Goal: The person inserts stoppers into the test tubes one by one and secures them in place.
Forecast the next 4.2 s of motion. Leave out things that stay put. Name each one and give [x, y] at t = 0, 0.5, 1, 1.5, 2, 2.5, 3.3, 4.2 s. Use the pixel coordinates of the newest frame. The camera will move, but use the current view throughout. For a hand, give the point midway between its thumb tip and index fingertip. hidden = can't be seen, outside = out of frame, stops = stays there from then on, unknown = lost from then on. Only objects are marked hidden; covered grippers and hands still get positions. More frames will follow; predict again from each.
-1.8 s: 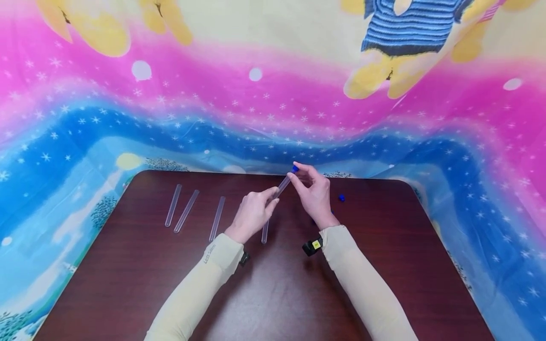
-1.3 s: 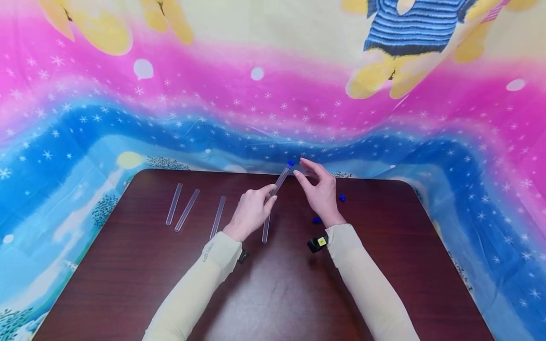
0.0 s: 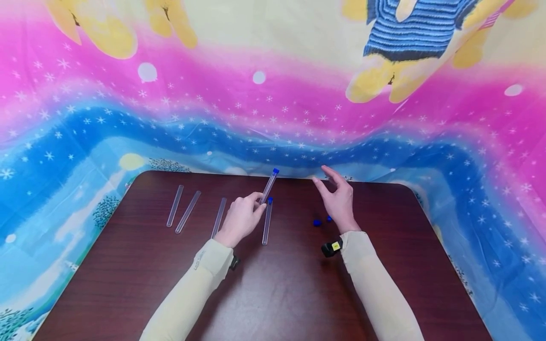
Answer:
clear test tube: [266, 191] [264, 194] [258, 198] [255, 203] [254, 208] [255, 212] [253, 218] [254, 221]
blue stopper: [276, 171] [272, 174] [265, 178] [261, 184] [260, 188] [260, 192] [258, 197] [259, 199]
left hand: [268, 201] [265, 205] [260, 207] [257, 212] [256, 214] stops
right hand: [321, 173] [329, 174] [338, 178] [344, 180] [349, 184] [348, 190] [349, 196] [343, 197]

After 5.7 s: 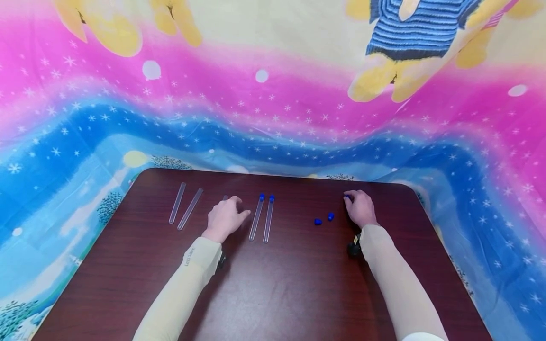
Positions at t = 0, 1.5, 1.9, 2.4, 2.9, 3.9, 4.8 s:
clear test tube: [220, 216] [220, 216] [221, 215] [222, 215] [222, 210] [228, 195] [239, 191]
blue stopper: hidden [349, 197] [348, 198] [346, 197] [346, 198] [347, 192] [342, 187]
left hand: [247, 207] [226, 211] [223, 216] [223, 225] [220, 214] [230, 200] [242, 197]
right hand: [348, 196] [350, 197] [349, 198] [347, 198] [347, 198] [349, 192] [345, 184]

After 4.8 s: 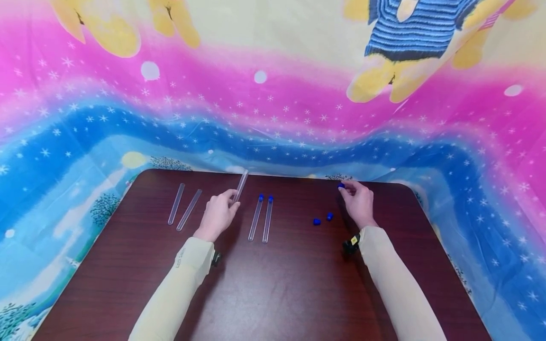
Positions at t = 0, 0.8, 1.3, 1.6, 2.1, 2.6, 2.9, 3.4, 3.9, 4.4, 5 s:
clear test tube: [238, 191] [250, 193] [258, 193] [259, 193] [263, 193] [269, 193] [271, 193] [274, 194] stops
blue stopper: [341, 187] [334, 179] [329, 178] [326, 176] [318, 174] [314, 175] [309, 175] [304, 175] [298, 177] stops
left hand: [241, 197] [252, 198] [258, 201] [260, 200] [264, 199] [269, 200] [271, 201] [273, 202] [276, 203] stops
right hand: [344, 183] [338, 177] [332, 175] [328, 174] [322, 173] [317, 174] [312, 174] [306, 175] [301, 176] [298, 177] [294, 178]

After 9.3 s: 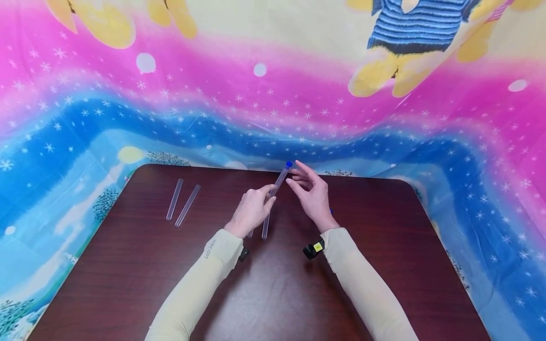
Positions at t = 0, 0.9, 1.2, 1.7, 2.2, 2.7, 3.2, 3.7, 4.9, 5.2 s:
clear test tube: [277, 185] [265, 181] [259, 180] [253, 182] [244, 186] [238, 194] [236, 203] [237, 209] stops
blue stopper: [289, 165] [275, 160] [269, 159] [260, 161] [249, 166] [243, 173] [241, 181] [242, 188] stops
left hand: [279, 192] [268, 188] [261, 188] [255, 191] [246, 194] [242, 199] [240, 204] [240, 210] [241, 209] [237, 205]
right hand: [295, 171] [304, 173] [306, 175] [312, 178] [317, 182] [319, 186] [318, 195] [314, 209] [313, 216] [315, 217]

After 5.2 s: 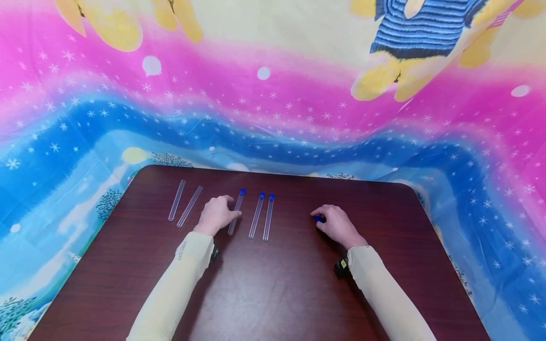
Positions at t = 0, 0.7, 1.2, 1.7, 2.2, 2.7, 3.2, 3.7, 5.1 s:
clear test tube: [189, 207] [189, 207] [189, 207] [192, 203] [192, 204] [191, 204] [196, 197] [207, 190] [234, 184]
blue stopper: [319, 219] [319, 213] [319, 211] [319, 210] [319, 210] [319, 209] [320, 207] [320, 205] [318, 199]
left hand: [238, 207] [218, 200] [204, 201] [194, 203] [189, 210] [189, 211] [194, 205] [208, 191] [239, 186]
right hand: [316, 219] [319, 213] [319, 213] [319, 212] [320, 212] [320, 211] [320, 209] [321, 207] [319, 200]

